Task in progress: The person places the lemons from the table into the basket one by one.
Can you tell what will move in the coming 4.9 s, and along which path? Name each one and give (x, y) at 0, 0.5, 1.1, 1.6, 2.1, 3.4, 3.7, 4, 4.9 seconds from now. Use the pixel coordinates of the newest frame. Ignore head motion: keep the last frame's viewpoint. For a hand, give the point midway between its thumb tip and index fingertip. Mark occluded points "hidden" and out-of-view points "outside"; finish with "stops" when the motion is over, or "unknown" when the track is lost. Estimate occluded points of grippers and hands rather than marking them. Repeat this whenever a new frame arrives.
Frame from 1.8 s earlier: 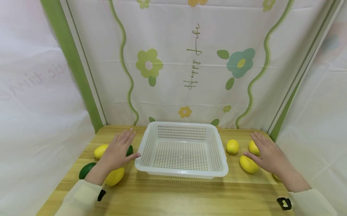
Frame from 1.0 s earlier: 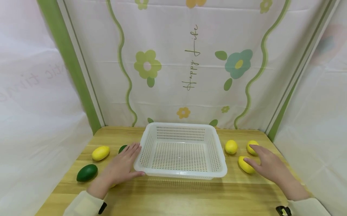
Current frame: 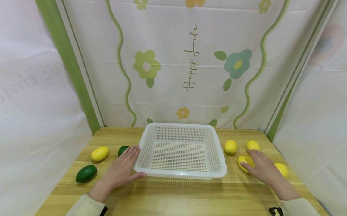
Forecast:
yellow lemon: (246, 164) (246, 164) (246, 163) (245, 163) (245, 163) (247, 158) (246, 154) (244, 153) (238, 148)
right hand: (245, 158) (245, 158) (245, 160) (245, 161) (246, 163) (248, 158) (246, 156) (244, 154) (240, 149)

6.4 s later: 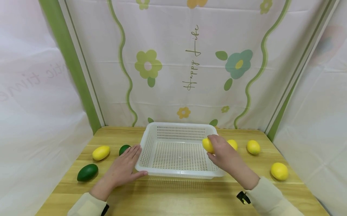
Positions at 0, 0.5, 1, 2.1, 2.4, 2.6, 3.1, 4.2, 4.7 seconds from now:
yellow lemon: (209, 146) (203, 146) (197, 147) (188, 154) (188, 155) (188, 156) (189, 157) (190, 161) (191, 160)
right hand: (209, 147) (203, 147) (196, 148) (187, 157) (187, 158) (188, 160) (188, 162) (187, 157) (189, 154)

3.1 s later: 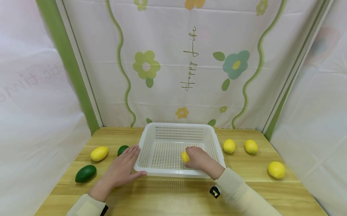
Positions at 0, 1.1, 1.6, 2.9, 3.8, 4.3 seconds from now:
right hand: (187, 162) (185, 157) (187, 154) (203, 143) (232, 144) (247, 148)

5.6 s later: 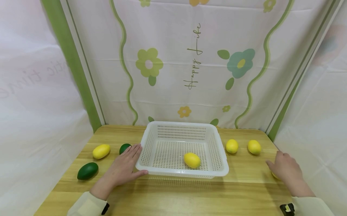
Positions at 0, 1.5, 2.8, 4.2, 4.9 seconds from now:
yellow lemon: (278, 172) hidden (279, 163) (259, 150) (247, 145)
right hand: (276, 161) (278, 173) (278, 170) (259, 150) (246, 145)

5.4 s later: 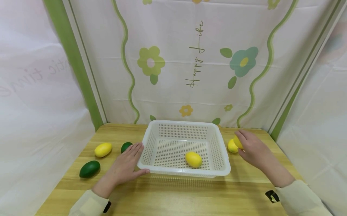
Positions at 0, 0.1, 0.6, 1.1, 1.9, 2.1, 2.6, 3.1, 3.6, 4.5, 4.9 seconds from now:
yellow lemon: (240, 142) (238, 141) (227, 139) (218, 140) (208, 141) (206, 142) (204, 144) (204, 146) (204, 148) (203, 152) (199, 151)
right hand: (240, 142) (238, 141) (227, 138) (217, 140) (206, 142) (204, 143) (203, 145) (202, 148) stops

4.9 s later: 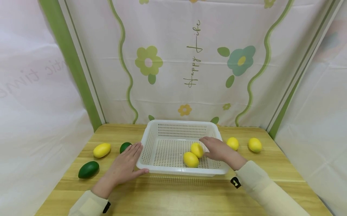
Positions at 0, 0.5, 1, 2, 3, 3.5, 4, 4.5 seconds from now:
right hand: (202, 149) (207, 144) (213, 139) (235, 128) (254, 128) (254, 131) (255, 136) (256, 140)

